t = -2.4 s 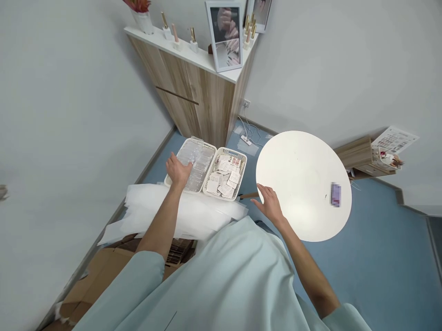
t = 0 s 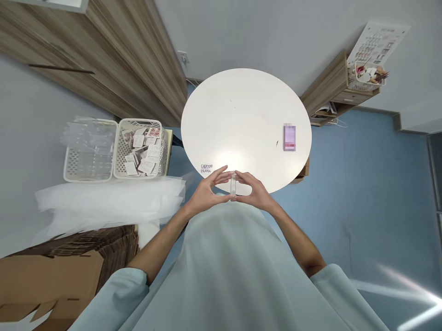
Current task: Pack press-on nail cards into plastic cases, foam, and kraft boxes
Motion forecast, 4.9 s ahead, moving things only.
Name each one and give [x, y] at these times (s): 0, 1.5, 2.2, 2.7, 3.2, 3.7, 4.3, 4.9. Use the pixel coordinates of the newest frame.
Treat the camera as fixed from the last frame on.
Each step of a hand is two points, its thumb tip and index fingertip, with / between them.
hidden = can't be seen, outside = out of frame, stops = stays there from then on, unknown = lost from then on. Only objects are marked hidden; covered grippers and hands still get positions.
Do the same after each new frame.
clear hinged plastic case: [233, 186] [210, 186] [210, 173] [219, 165] [198, 176] [156, 185] [161, 188] [216, 171]
press-on nail card: [207, 168] [207, 168] [207, 168] [207, 168] [207, 168] [209, 168] [211, 172] [228, 163]
left hand: [234, 197]/[229, 165] [211, 203]/[205, 164] [207, 188]/[194, 155] [205, 175]/[204, 172] [190, 178]/[190, 165] [145, 189]/[149, 178] [150, 191]/[156, 179] [208, 171]/[211, 160]
right hand: [230, 199]/[233, 168] [210, 203]/[211, 169] [217, 186]/[223, 164] [230, 159]/[230, 164] [203, 165]/[208, 171] [206, 173]/[209, 163] [216, 171]/[215, 171] [238, 162]/[240, 164]

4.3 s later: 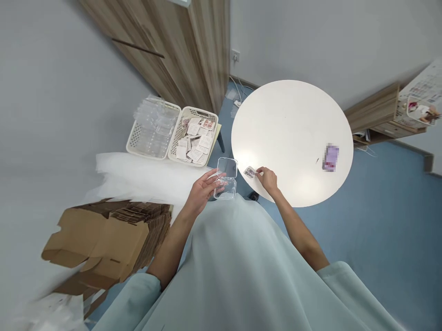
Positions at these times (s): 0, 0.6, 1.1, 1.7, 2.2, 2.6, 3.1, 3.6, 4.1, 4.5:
clear hinged plastic case: [226, 179] [277, 176] [292, 174] [288, 177] [283, 181] [286, 188] [284, 186] [280, 183] [268, 177] [252, 171]
press-on nail card: [251, 172] [300, 173] [297, 184] [290, 186] [281, 192] [290, 190] [288, 188] [284, 184] [271, 178] [254, 172]
left hand: [221, 180]/[219, 169] [275, 175]/[271, 164] [290, 174]/[285, 164] [286, 175]/[282, 165] [277, 180]/[275, 171] [277, 176]/[277, 173] [284, 180]/[281, 172] [274, 186]/[267, 175] [265, 181]/[259, 170] [249, 175]/[245, 168]
right hand: [258, 173]/[257, 172] [315, 176]/[307, 176] [305, 180]/[302, 182] [304, 173]/[299, 174] [307, 163]/[296, 167] [304, 192]/[298, 187] [293, 197]/[289, 198] [289, 192]/[286, 198] [273, 185]/[270, 189] [256, 176]/[256, 182]

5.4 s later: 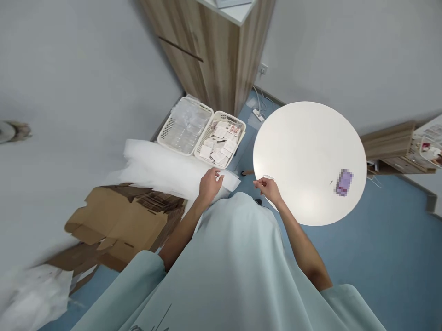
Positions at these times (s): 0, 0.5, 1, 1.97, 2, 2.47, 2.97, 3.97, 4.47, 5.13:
white foam wrap sheet: hidden [172, 171] [170, 171] [166, 170] [167, 169] [220, 160] [302, 161] [304, 153] [296, 162] [296, 158]
left hand: [222, 176]/[220, 172] [190, 184]/[190, 179] [192, 180]/[193, 179] [194, 167]/[195, 172] [195, 167]/[196, 171] [236, 164]/[233, 169] [313, 163]/[310, 152] [283, 188]/[294, 185] [292, 171]/[295, 162] [280, 188]/[286, 182]
right hand: [254, 181]/[256, 187] [219, 180]/[220, 183] [213, 182]/[217, 180] [218, 190]/[221, 195] [220, 190]/[223, 195] [268, 194]/[266, 196] [304, 203]/[298, 204] [292, 188]/[289, 188] [290, 210]/[287, 210] [289, 186]/[286, 185]

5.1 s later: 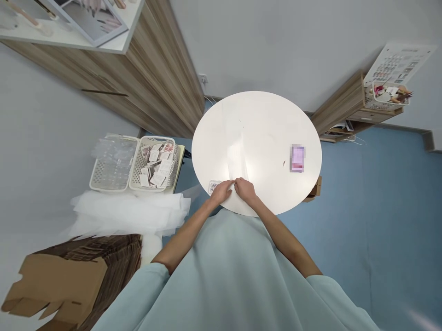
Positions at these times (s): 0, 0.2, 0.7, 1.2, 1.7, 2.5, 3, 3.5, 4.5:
white foam wrap sheet: [235, 154] [236, 159] [237, 165] [237, 164] [240, 156] [235, 158] [249, 156] [253, 158] [252, 146]
left hand: [230, 189]/[236, 182] [232, 189]/[235, 189] [232, 198]/[238, 192] [238, 195]/[241, 190] [239, 191]/[235, 181] [243, 187]/[237, 191] [233, 181]/[229, 184] [223, 183]/[224, 183] [215, 193]/[219, 182]
right hand: [237, 185]/[236, 185] [237, 202]/[239, 191] [256, 210]/[245, 206] [254, 205]/[246, 201] [247, 193]/[250, 191] [244, 189]/[243, 185] [263, 188]/[265, 186] [268, 190]/[267, 192] [263, 177]/[261, 180]

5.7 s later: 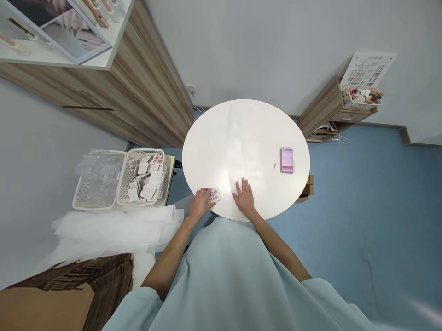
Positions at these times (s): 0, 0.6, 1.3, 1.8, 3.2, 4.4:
clear hinged plastic case: [214, 195] [235, 196] [238, 197] [239, 196] [235, 200] [239, 200]
press-on nail card: [214, 195] [235, 197] [239, 197] [239, 196] hidden hidden
white foam wrap sheet: [244, 153] [243, 165] [244, 164] [243, 164] [235, 157] [230, 160]
left hand: [214, 202]/[213, 190] [235, 204]/[236, 191] [235, 204]/[240, 190] [236, 202]/[240, 190] [226, 196]/[227, 194] [231, 206]/[238, 195]
right hand: [234, 193]/[237, 181] [260, 193]/[264, 186] [262, 200]/[262, 201] [256, 201]/[255, 202] [239, 197]/[241, 200] [250, 202]/[239, 195]

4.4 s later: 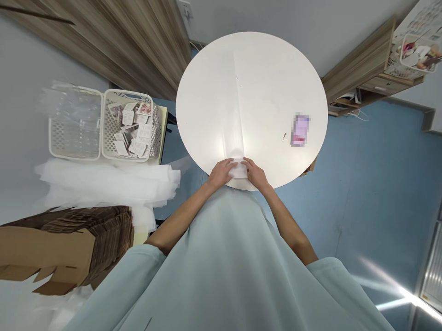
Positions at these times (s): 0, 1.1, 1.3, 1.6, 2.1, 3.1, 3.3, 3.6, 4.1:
white foam wrap sheet: [233, 121] [229, 109] [230, 110] [230, 121] [228, 121] [229, 124] [233, 140] [232, 139] [236, 137]
left hand: [229, 174]/[238, 164] [229, 152]/[230, 146] unknown
right hand: [250, 172]/[240, 163] [240, 153]/[238, 146] [238, 158]/[234, 145] [236, 169]/[234, 155] [235, 159]/[235, 159] [235, 164]/[229, 152] [231, 177]/[228, 166] [231, 172]/[230, 165] [236, 153]/[237, 151]

